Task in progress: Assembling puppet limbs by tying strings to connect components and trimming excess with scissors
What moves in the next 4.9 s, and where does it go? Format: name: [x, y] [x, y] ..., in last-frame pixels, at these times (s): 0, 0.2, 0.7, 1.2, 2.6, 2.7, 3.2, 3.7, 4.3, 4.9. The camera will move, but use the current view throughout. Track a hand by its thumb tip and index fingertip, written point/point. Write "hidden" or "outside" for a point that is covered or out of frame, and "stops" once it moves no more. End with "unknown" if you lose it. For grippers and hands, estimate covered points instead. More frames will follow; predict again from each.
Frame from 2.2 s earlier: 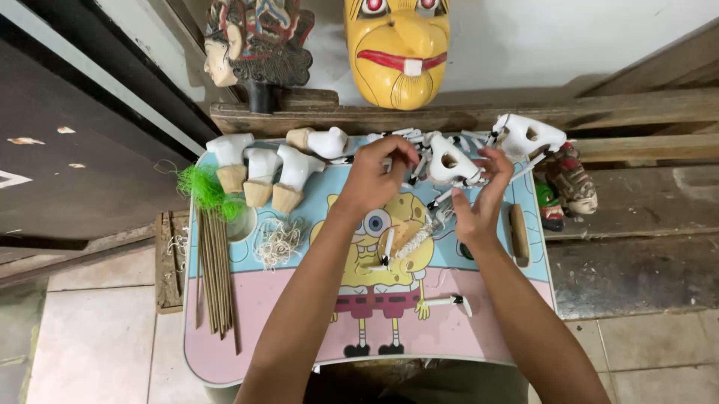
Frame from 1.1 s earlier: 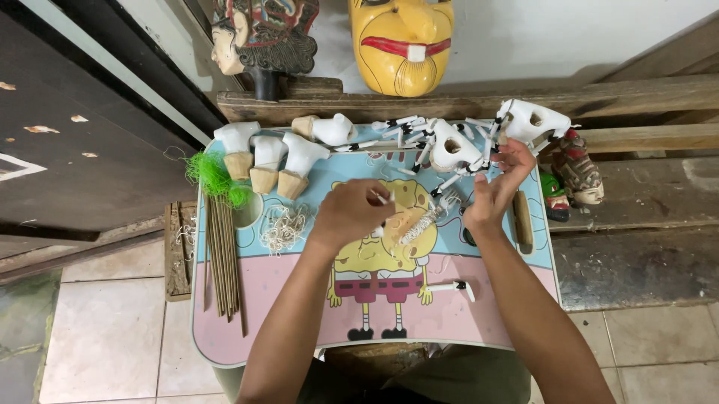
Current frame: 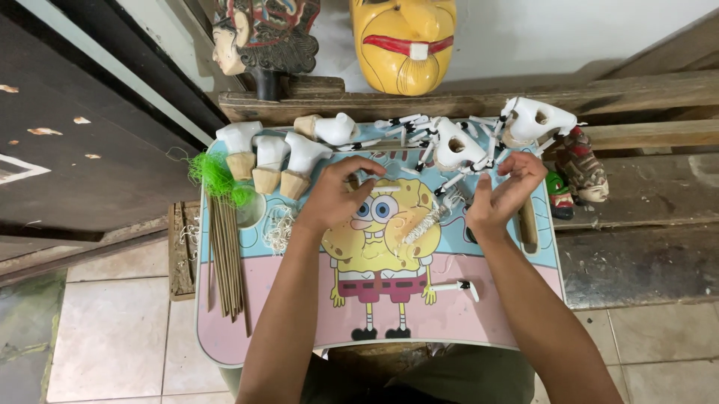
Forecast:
left hand: [371, 185]/[383, 172] [366, 196]/[379, 179] [334, 253]/[345, 221] [373, 271]/[389, 221] [379, 239]/[380, 227] [381, 252]/[378, 211] [399, 254]/[396, 223] [405, 253]/[402, 235] [404, 253]/[403, 239] [394, 245]/[396, 245]
right hand: [482, 171]/[515, 153] [481, 170]/[519, 151] [480, 170]/[515, 150] [479, 168]/[510, 147] [477, 167]/[501, 149] stops

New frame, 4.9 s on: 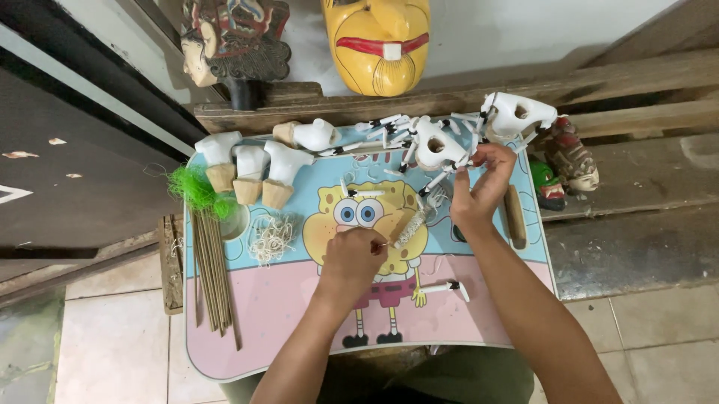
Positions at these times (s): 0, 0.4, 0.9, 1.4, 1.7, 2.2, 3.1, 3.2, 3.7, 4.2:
short piece of white string: [388, 244] [397, 211] [409, 203] [405, 203] [400, 207] [399, 194] [414, 199] [426, 208] [456, 195] [436, 199]
left hand: [382, 249]/[384, 249] [390, 215]/[391, 205] [403, 205]/[401, 198] [404, 206]/[400, 199] [404, 206]/[400, 199] [400, 199]/[405, 194] [401, 196]/[399, 174] [400, 197]/[400, 180] [389, 197]/[399, 188] [390, 199]/[400, 192]
right hand: [459, 165]/[481, 147] [461, 179]/[489, 150] [438, 197]/[430, 190] [413, 216]/[416, 189] [393, 211]/[395, 187] [408, 192]/[401, 181] [429, 196]/[422, 194] [439, 209]/[435, 208] [468, 199]/[462, 191] [446, 204]/[442, 200]

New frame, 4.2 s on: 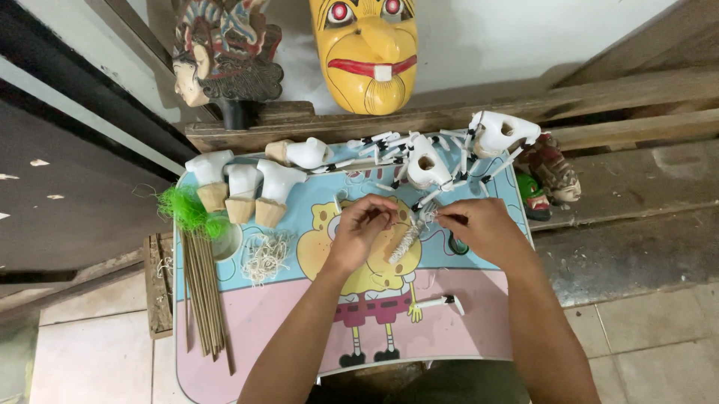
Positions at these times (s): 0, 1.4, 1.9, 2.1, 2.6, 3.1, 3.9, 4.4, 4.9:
white jointed puppet arm with black band: [339, 203] [339, 203] [339, 203] [339, 203] [339, 203] [339, 203] [339, 203] [355, 215] [323, 205]
short piece of white string: [433, 214] [486, 186] [486, 186] [486, 186] hidden hidden hidden hidden hidden
left hand: [388, 216]/[397, 208] [386, 216]/[396, 207] [386, 216]/[395, 206] [383, 217]/[391, 203] [320, 215]/[328, 221] [310, 220]/[318, 231] [347, 219]/[359, 211] [360, 226]/[370, 210] [334, 204]/[339, 184]
right hand: [442, 219]/[438, 215] [506, 190]/[506, 186] [503, 186]/[507, 181] [514, 181]/[513, 178] [472, 206]/[472, 212] [416, 222]/[411, 220] [401, 215]/[404, 212] [404, 212]/[405, 211] [402, 211]/[398, 209]

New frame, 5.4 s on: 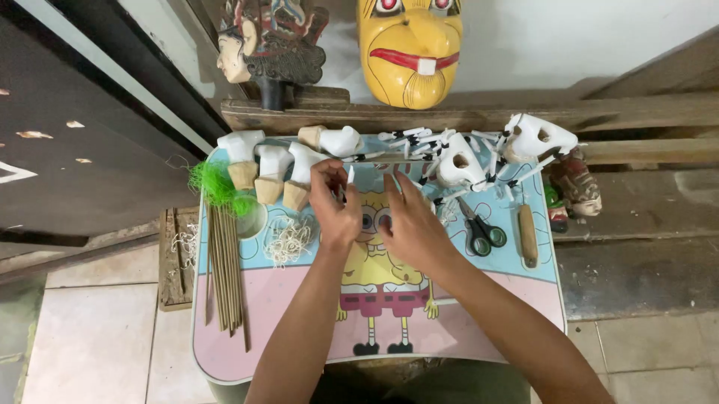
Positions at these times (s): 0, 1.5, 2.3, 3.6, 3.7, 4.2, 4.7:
right hand: [387, 216]/[385, 175] [365, 230]/[375, 207] [380, 245]/[395, 203] [400, 234]/[420, 198] [399, 232]/[419, 197] [397, 235]/[403, 209] [412, 231]/[405, 205]

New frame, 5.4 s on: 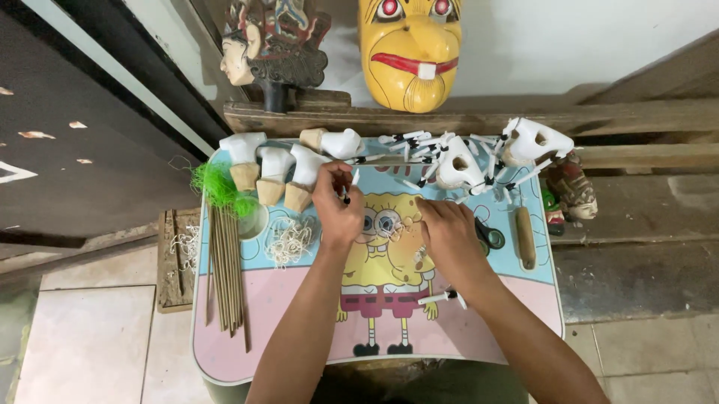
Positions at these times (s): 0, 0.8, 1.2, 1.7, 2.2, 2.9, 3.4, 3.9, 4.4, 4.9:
short piece of white string: [402, 228] [429, 208] [449, 204] [398, 223] [390, 234] [387, 248] [390, 258] [474, 236] [526, 192] [521, 195]
right hand: [423, 223]/[415, 201] [424, 211]/[425, 199] [438, 205]/[439, 195] [408, 223]/[406, 214] [401, 238]/[383, 207] [396, 276]/[387, 257] [396, 260]/[395, 266] [473, 238]/[472, 228] [532, 196]/[533, 186] [546, 199]/[539, 185]

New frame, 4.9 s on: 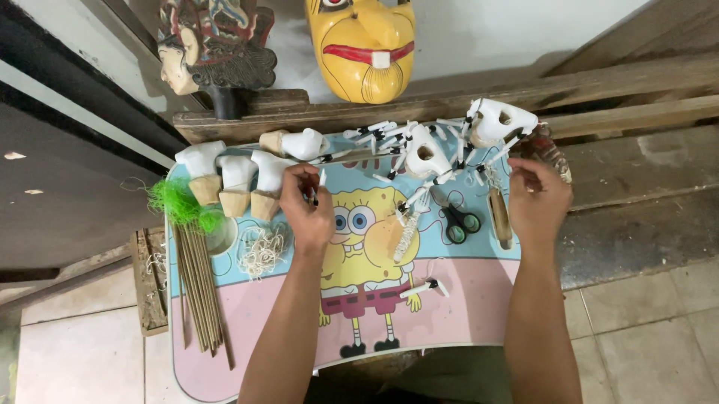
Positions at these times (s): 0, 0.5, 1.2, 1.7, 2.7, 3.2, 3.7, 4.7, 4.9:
white jointed puppet arm with black band: [320, 185] [321, 185] [325, 184] [326, 185] [325, 184] [329, 180] [326, 184] [371, 210] [375, 211]
left hand: [320, 188]/[318, 172] [317, 187]/[320, 173] [321, 187]/[325, 172] [320, 188]/[326, 173] [321, 187]/[326, 173] [328, 184]/[328, 161] [321, 180]/[330, 165] [371, 212]/[361, 200] [373, 216]/[362, 204]
right hand: [517, 176]/[509, 163] [463, 186]/[460, 162] [424, 180]/[450, 150] [410, 177]/[437, 151] [414, 171]/[439, 150] [431, 196]/[474, 152] [417, 219]/[417, 206] [376, 221]/[380, 205] [379, 214]/[380, 209]

